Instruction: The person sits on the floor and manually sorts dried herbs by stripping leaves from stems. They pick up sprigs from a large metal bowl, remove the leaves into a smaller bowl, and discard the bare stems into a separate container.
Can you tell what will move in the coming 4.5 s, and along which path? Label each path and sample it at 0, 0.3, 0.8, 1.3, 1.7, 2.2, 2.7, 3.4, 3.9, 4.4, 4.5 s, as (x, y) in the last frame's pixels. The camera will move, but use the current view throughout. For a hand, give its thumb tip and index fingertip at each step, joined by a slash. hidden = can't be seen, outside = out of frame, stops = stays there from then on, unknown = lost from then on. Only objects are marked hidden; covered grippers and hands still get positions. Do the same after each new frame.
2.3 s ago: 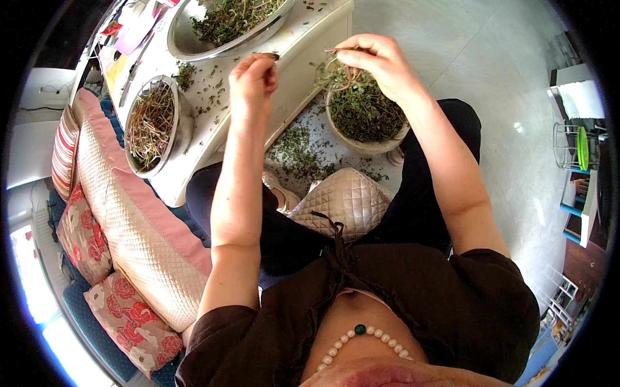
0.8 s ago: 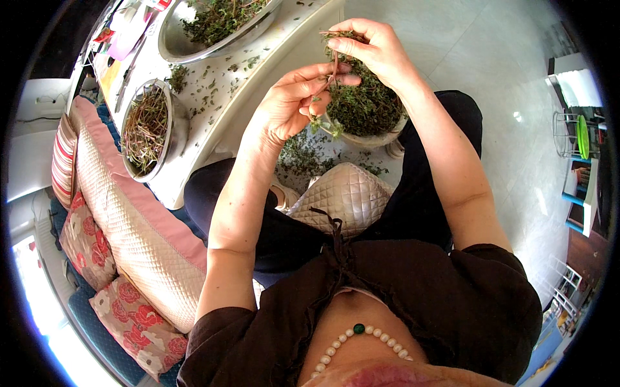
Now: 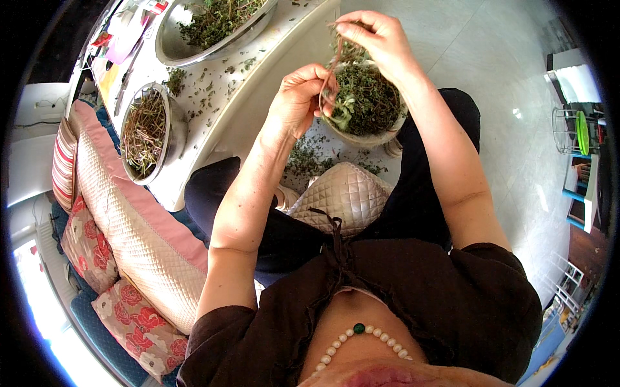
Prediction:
leafy herb bunch: (345, 50) (356, 46) (361, 42) (366, 37) (371, 35) (378, 32) (397, 30) (357, 49) (340, 50) stops
left hand: (327, 81)/(334, 79) (326, 77)/(339, 79) (332, 82)/(340, 81) (332, 91)/(340, 99) (327, 89)/(337, 95) (327, 84)/(337, 89) (355, 93)/(360, 83) (349, 63)/(348, 57) (309, 64)/(312, 61) (303, 61)/(310, 63) (301, 67)/(307, 67)
right hand: (340, 30)/(334, 24) (351, 21)/(345, 16) (355, 19)/(350, 13) (363, 14)/(361, 10) (366, 14)/(363, 9) (374, 13)/(371, 8) (396, 5)/(391, 5) (348, 28)/(345, 27) (333, 52)/(330, 45) (333, 44)/(329, 37) (335, 44)/(332, 38)

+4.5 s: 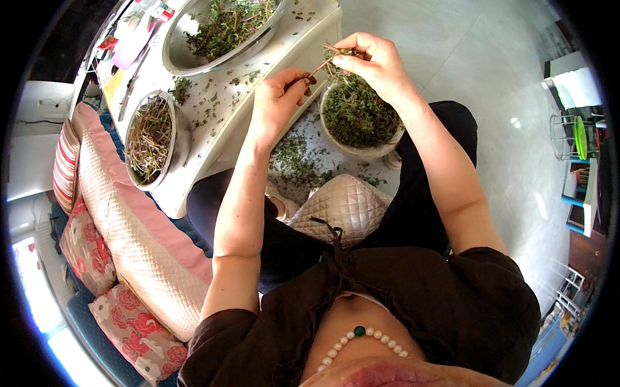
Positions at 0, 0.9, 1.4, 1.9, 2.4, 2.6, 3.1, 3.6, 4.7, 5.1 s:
leafy herb bunch: (338, 62) (333, 71) (336, 61) (323, 63) (336, 56) (341, 67) (336, 82) (339, 73) (356, 52) (338, 66)
left hand: (304, 80)/(310, 81) (259, 73)/(263, 69) (138, 106)/(128, 99) (315, 83)/(309, 62) (321, 88)/(320, 76) (316, 85)/(320, 77) (314, 79)/(311, 74) (323, 85)/(325, 77) (343, 88)/(344, 78) (330, 76)/(325, 69)
right hand: (337, 59)/(334, 53) (335, 65)/(332, 56) (355, 44)/(339, 34) (343, 56)/(325, 45) (349, 49)/(344, 39) (348, 55)/(340, 44) (337, 60)/(336, 64) (340, 57)/(340, 58) (361, 38)/(360, 39) (338, 55)/(344, 55)

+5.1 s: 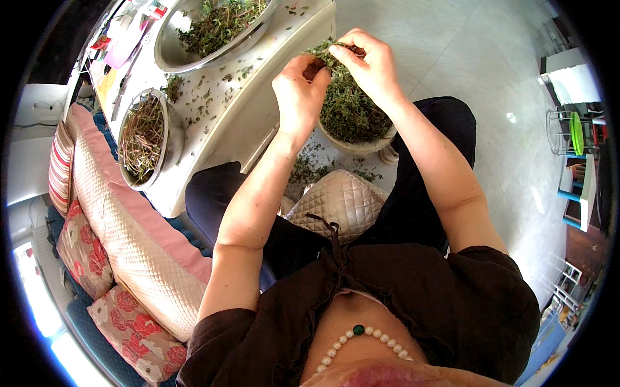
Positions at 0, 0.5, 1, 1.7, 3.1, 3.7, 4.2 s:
leafy herb bunch: (332, 60) (334, 60) (332, 56) (324, 71) (336, 77) (339, 69) (344, 70)
left hand: (324, 71)/(319, 63) (324, 73)/(327, 67) (113, 118)/(106, 110) (306, 78)/(311, 66) (315, 78)/(323, 74) (322, 83)/(331, 78) (323, 79)/(335, 73)
right hand: (332, 49)/(338, 50) (335, 49)/(336, 51) (340, 41)/(335, 43) (326, 59)/(324, 59) (330, 55)/(325, 54) (343, 45)/(334, 43) (340, 48)/(333, 47)

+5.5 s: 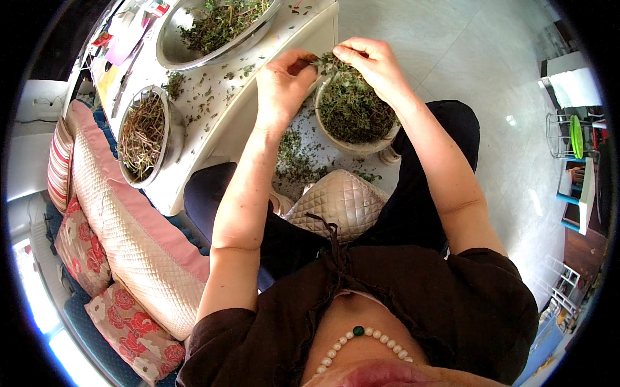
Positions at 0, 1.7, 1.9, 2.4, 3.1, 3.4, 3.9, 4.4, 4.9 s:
leafy herb bunch: (336, 70) (356, 72) (387, 65) hidden hidden hidden hidden hidden hidden
left hand: (310, 70)/(312, 58) (318, 68)/(323, 62) (206, 54)/(203, 42) (123, 120)/(118, 116) (127, 116)/(121, 110) (127, 124)/(121, 119) (129, 123)/(125, 116) (128, 121)/(125, 113) (132, 114)/(129, 107)
right hand: (337, 53)/(334, 54) (348, 51)/(340, 51) (382, 50)/(387, 54) (382, 105)/(381, 106) (366, 111)/(361, 95) (374, 113)/(373, 98) (341, 47)/(343, 39) (244, 11)/(233, 15) outside

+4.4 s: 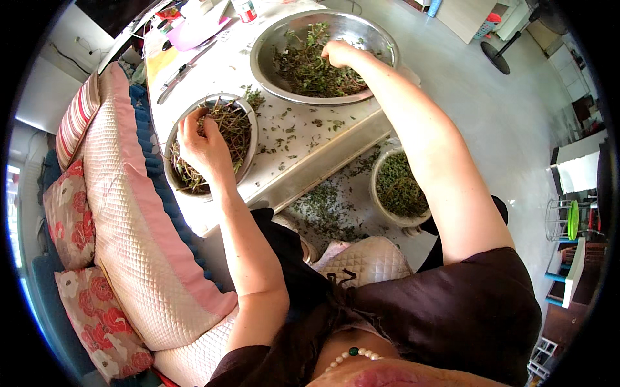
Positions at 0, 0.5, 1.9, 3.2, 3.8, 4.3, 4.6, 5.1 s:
forked red-stemmed herb sprig: hidden (353, 18) (423, 151) (439, 147) (441, 141) (447, 145) (444, 151) (442, 148)
left hand: (205, 122)/(204, 111) (215, 117)/(213, 108) (409, 160)/(418, 158) (423, 157)/(429, 160) (414, 159)/(419, 159) (414, 154)/(417, 135) (417, 150)/(421, 140) (409, 158)/(414, 152)
right hand: (336, 59)/(322, 56) (361, 25)/(355, 22) (443, 140)/(438, 138) (458, 135)/(453, 132) (462, 134)/(458, 132) (465, 130)/(456, 127) (458, 132)/(449, 130) (458, 133)/(448, 130)

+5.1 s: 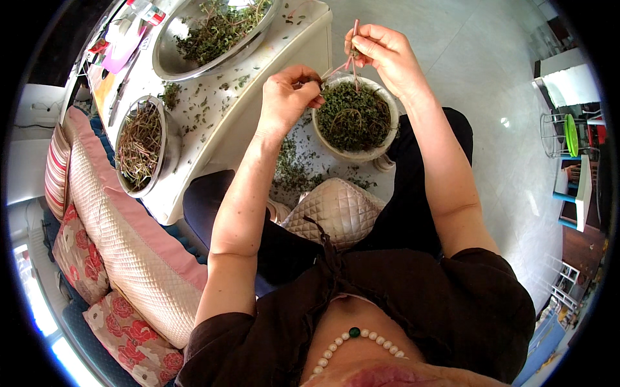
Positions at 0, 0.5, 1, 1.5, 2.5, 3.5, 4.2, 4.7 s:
forked red-stemmed herb sprig: (349, 62) (356, 59) (350, 59) (359, 53) (326, 66) (324, 68) hidden hidden
left hand: (314, 85)/(320, 78) (319, 80)/(329, 77) (317, 86)/(327, 84) (328, 85)/(338, 80) (311, 74)/(313, 76) (301, 73)/(304, 69) (122, 131)/(112, 123) (129, 122)/(123, 114)
right hand: (358, 38)/(346, 40) (364, 34)/(354, 35) (358, 39)/(347, 41) (369, 31)/(358, 30) (333, 52)/(328, 53) (328, 55)/(326, 57) (369, 81)/(371, 78) (224, 9)/(218, 12)

